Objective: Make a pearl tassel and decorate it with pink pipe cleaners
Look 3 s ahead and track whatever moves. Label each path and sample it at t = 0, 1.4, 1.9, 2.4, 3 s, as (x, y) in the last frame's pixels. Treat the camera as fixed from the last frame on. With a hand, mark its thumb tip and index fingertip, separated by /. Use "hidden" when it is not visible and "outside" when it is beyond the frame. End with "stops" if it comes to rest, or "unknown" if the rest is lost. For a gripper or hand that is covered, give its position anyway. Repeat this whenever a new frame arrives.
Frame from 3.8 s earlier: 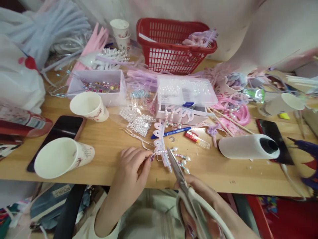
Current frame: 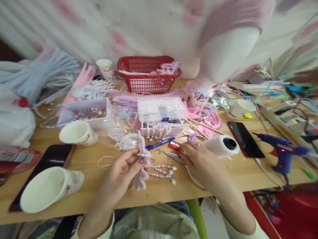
scissors with pale green handles: (184, 163) (200, 165) stops
pink looped pipe cleaner ornament with pearls: (142, 161) (153, 157) stops
red lighter: (175, 146) (176, 161) (176, 161) (179, 159) (182, 157)
left hand: (148, 157)/(144, 153) (158, 153)/(154, 154) (162, 152)/(156, 154) (160, 153)/(154, 155) (158, 149)/(151, 155)
right hand: (185, 152)/(180, 151) (170, 148)/(176, 171) (169, 147)/(177, 172) (185, 139)/(181, 171) (186, 142)/(178, 169)

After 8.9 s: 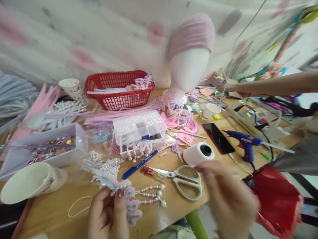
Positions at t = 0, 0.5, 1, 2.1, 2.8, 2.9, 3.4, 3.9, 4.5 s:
pink looped pipe cleaner ornament with pearls: (124, 195) (127, 194) (131, 192) (132, 201) (140, 191) stops
long wooden stick: (189, 133) (189, 133) (188, 130) hidden (135, 176) (133, 174) (144, 176) (145, 176) (149, 181)
right hand: (201, 163)/(195, 160) (195, 136)/(192, 135) (200, 137)/(195, 136) outside/(277, 220) (164, 154)/(170, 189) (162, 155)/(170, 189) (167, 157)/(167, 186) (163, 160)/(165, 187) (155, 166)/(158, 166)

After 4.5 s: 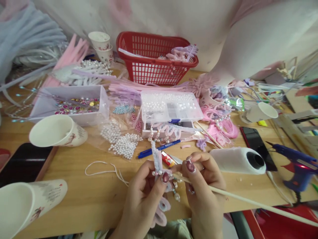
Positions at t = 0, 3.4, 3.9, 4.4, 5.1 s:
pink looped pipe cleaner ornament with pearls: (160, 177) (162, 182) hidden hidden (165, 163)
long wooden stick: (243, 201) outside (212, 207) (240, 222) (251, 209)
right hand: (187, 159)/(189, 160) (192, 178)/(239, 150) (185, 169)/(201, 151) (186, 168)/(204, 149) (185, 164)/(203, 143)

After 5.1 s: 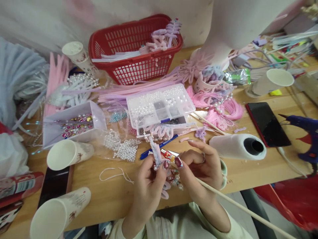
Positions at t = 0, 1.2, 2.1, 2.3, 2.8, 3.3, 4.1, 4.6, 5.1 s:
pink looped pipe cleaner ornament with pearls: (160, 165) (158, 169) (157, 175) (155, 176) (147, 180) (144, 174) (142, 175) (142, 179) (145, 181)
long wooden stick: (234, 203) (239, 202) (191, 205) (196, 205) (189, 208) (182, 204) (212, 198) (206, 203) (200, 216)
left hand: (171, 157)/(167, 166) (164, 155)/(161, 165) (166, 167)/(162, 173) (163, 164)/(159, 173) (149, 167)/(150, 176) (153, 166)/(153, 174) (152, 160)/(147, 170) (149, 165)/(145, 178) (149, 169)/(151, 175)
right hand: (178, 163)/(190, 143) (232, 178)/(208, 167) (170, 172)/(167, 176) (179, 170)/(175, 174) (163, 180)/(158, 171) (161, 173)/(147, 170) (184, 154)/(180, 149) (175, 167)/(170, 157) (170, 173)/(158, 171)

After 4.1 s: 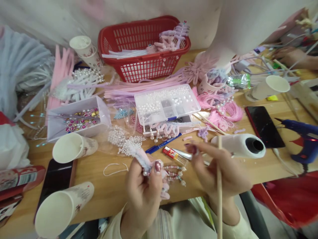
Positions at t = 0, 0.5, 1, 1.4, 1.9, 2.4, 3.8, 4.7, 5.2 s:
pink looped pipe cleaner ornament with pearls: (152, 169) (153, 173) (155, 174) (163, 169) (171, 152) (168, 148) (150, 163) (125, 142) (117, 161)
long wooden stick: (220, 189) (217, 192) (211, 201) (206, 204) (208, 201) (203, 202) (169, 183) (249, 134) (249, 134)
left hand: (161, 155)/(155, 164) (160, 159)/(155, 172) (161, 162)/(160, 169) (159, 164)/(169, 165) (164, 171)/(167, 184) (168, 180)/(172, 198) (154, 178)/(161, 171) (111, 169)/(112, 164) (104, 188)/(107, 179)
right hand: (191, 151)/(189, 145) (183, 162)/(180, 151) (179, 167)/(169, 164) (169, 175)/(159, 161) (181, 161)/(178, 165) (179, 157)/(176, 160) (167, 164)/(163, 178) (314, 188)/(303, 196) (186, 170)/(178, 169)

